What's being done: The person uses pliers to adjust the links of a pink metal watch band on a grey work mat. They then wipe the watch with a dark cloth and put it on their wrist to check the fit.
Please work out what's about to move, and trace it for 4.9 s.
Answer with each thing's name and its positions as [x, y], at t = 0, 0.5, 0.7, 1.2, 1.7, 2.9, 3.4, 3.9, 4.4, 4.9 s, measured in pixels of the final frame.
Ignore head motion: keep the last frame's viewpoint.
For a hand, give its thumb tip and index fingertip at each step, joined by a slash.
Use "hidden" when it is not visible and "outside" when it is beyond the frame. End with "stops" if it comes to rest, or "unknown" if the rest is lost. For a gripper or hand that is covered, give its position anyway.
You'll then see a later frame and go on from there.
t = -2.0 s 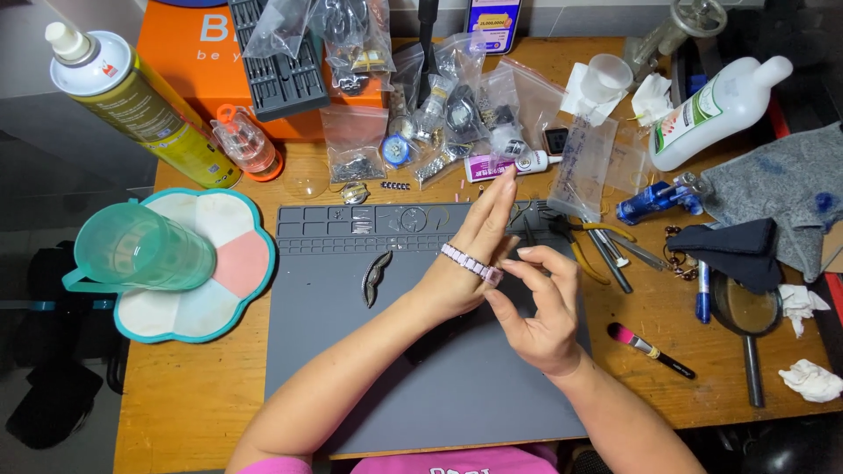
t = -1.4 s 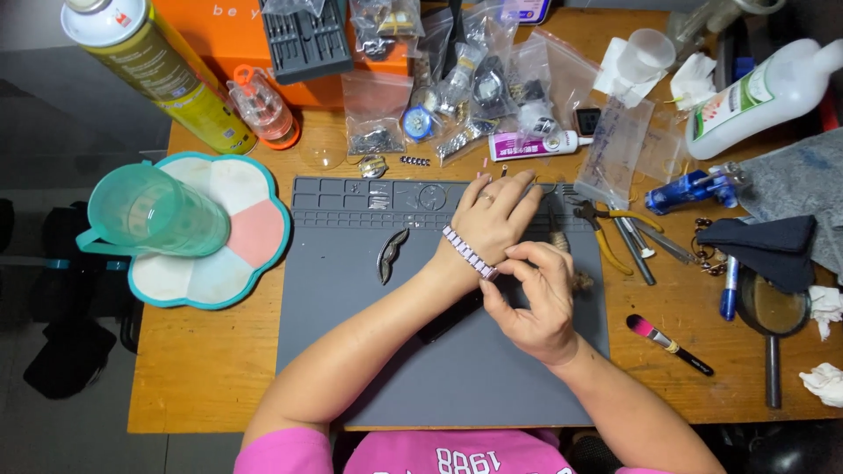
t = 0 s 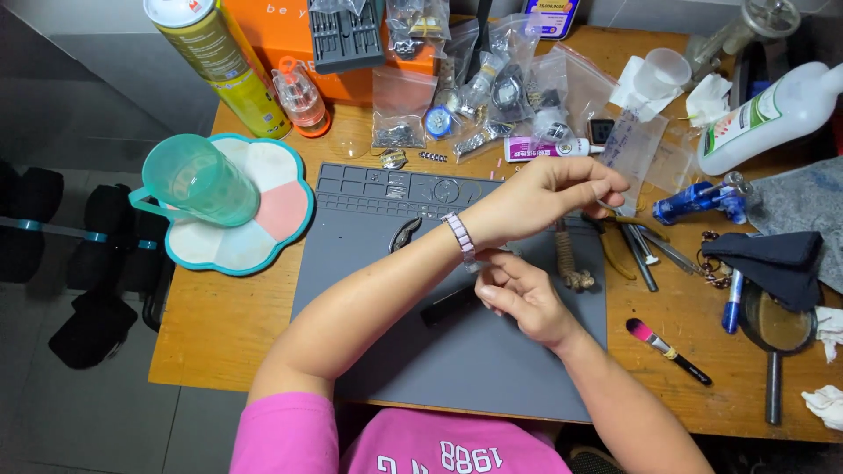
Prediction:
left hand: [607, 186]/[628, 190] [553, 167]/[568, 162] [541, 169]/[556, 164] [554, 181]/[568, 180] [550, 180]/[563, 181] [537, 189]/[548, 189] [537, 191]/[545, 191] [537, 189]/[545, 189] [534, 186]/[545, 187] [546, 181]/[558, 180]
right hand: [484, 288]/[468, 267] [485, 275]/[476, 280] [479, 275]/[468, 276] [474, 271]/[470, 276] [473, 268]/[467, 276] [484, 276]/[474, 278] [474, 274]/[471, 288] [478, 275]/[465, 268] [479, 270]/[468, 265] [475, 275]/[476, 253]

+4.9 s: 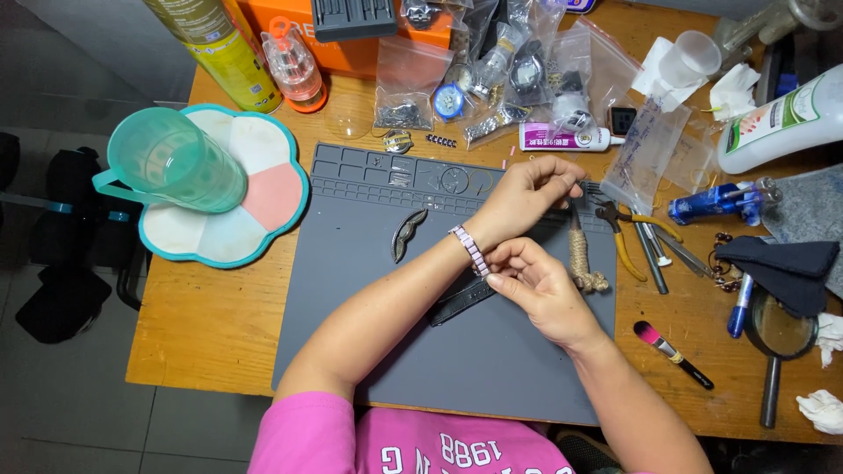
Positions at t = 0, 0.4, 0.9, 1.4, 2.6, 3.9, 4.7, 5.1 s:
pink metal link watch: [470, 252] [477, 257] [473, 251] [474, 248] [463, 232] stops
left hand: [569, 177]/[582, 175] [573, 194]/[583, 192] [571, 187]/[583, 185] [574, 187]/[584, 183] [537, 150]/[554, 141] [525, 142]/[543, 134] [531, 147]/[544, 139] [526, 138]/[541, 130]
right hand: [490, 278]/[491, 253] [497, 278]/[503, 258] [487, 270]/[489, 254] [489, 272]/[503, 258] [475, 253]/[482, 244] [476, 245]/[487, 236] stops

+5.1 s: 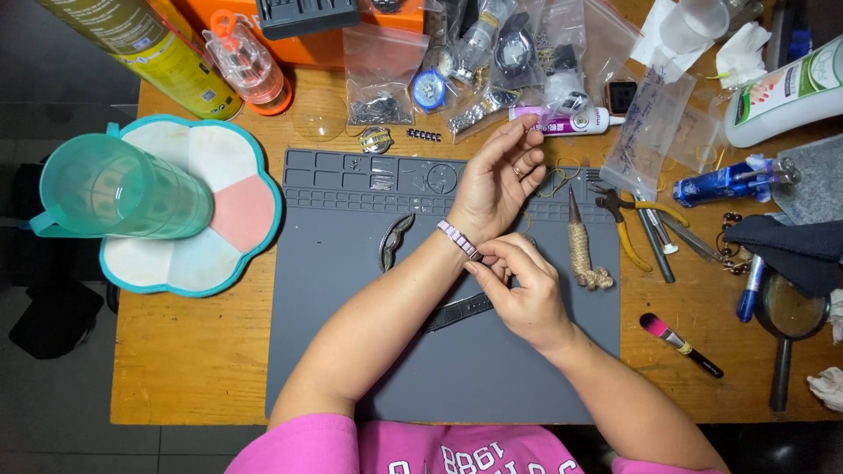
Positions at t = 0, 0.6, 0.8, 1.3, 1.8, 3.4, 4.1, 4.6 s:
pink metal link watch: [458, 241] [447, 240] [448, 261] [467, 302] [465, 292] [472, 289] [474, 282] [454, 260]
left hand: [517, 131]/[534, 120] [562, 141]/[576, 128] [579, 194]/[574, 196] [575, 262]/[579, 260] [570, 262]/[577, 255] [607, 274]/[604, 266] [576, 256]/[579, 253] [567, 218]/[569, 216]
right hand: [470, 260]/[481, 248] [478, 274]/[487, 264] [481, 329]/[475, 330] [465, 314]/[491, 310] [461, 315]/[492, 306] unknown

